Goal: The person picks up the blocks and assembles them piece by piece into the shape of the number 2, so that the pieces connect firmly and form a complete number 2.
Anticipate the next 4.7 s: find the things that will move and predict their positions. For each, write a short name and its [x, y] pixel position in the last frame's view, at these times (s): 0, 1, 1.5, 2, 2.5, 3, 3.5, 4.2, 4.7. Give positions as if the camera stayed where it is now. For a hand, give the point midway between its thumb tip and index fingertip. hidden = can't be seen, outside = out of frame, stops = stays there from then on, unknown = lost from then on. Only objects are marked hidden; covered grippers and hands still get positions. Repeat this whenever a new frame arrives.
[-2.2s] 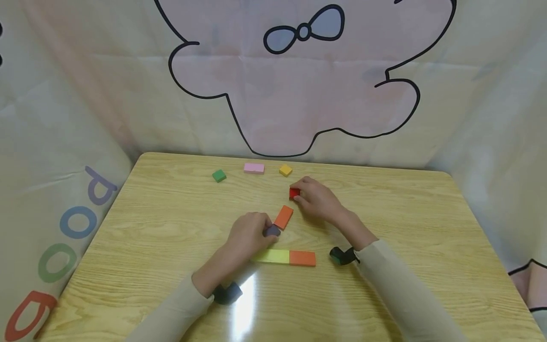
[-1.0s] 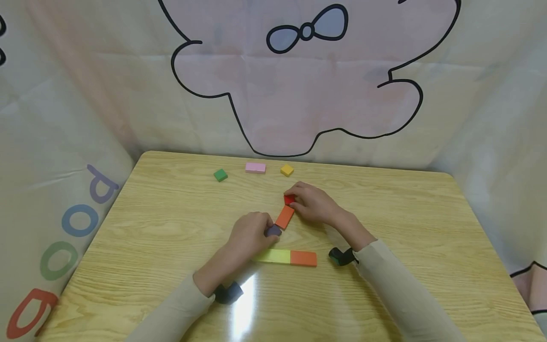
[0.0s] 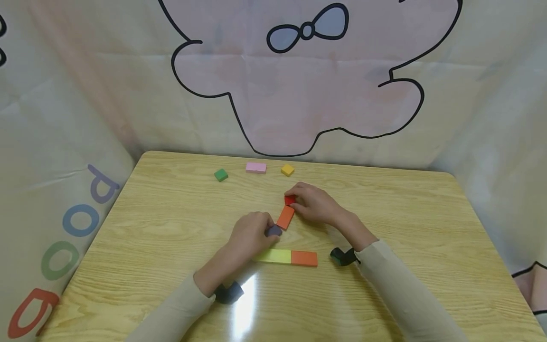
right hand: [292, 202] [294, 203] [293, 201] [293, 198] [294, 189] [294, 178] [290, 172] stops

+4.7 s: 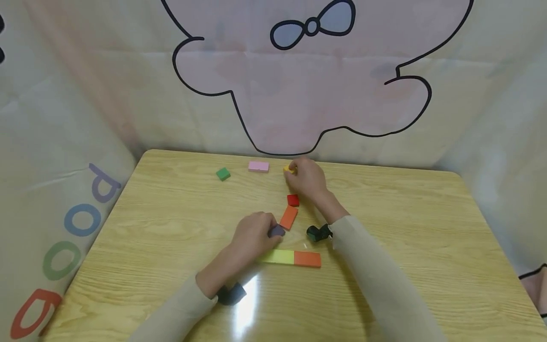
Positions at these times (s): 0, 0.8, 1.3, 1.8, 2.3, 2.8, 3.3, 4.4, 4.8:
small yellow block: [288, 169] [287, 175] [284, 184] stops
right hand: [291, 170] [290, 176] [287, 185] [288, 187] stops

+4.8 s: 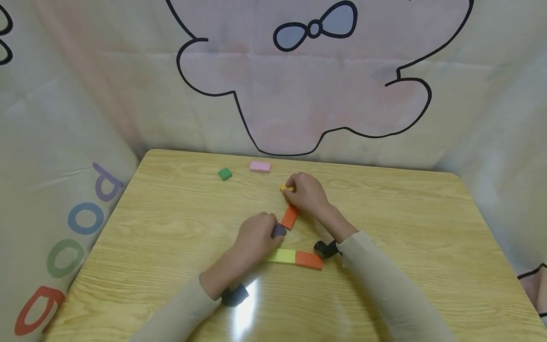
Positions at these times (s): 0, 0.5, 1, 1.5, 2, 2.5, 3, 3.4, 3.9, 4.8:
left hand: [282, 235] [283, 235] [284, 236] [284, 234] [274, 213] [265, 197] [266, 183] [265, 174] [265, 167] [269, 166]

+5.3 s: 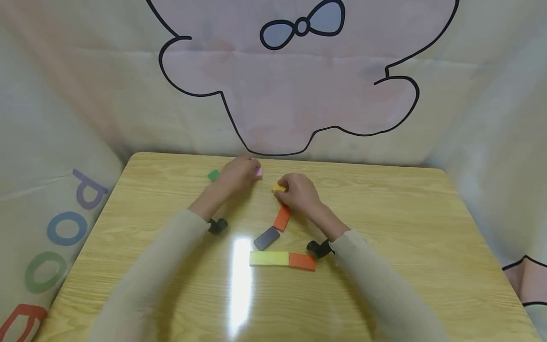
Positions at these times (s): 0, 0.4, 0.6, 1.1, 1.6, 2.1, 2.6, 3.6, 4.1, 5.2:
pink rectangular block: [257, 172] [261, 179] [264, 182] [267, 184] [267, 185] [267, 186] [263, 184] stops
small green block: [214, 175] [214, 175] [214, 175] [214, 175] [214, 175] [214, 175] [214, 175] [216, 175] [217, 175] [236, 184]
left hand: [260, 171] [265, 177] [268, 180] [270, 183] [271, 184] [271, 184] [263, 178] [226, 173] [218, 175] [238, 187]

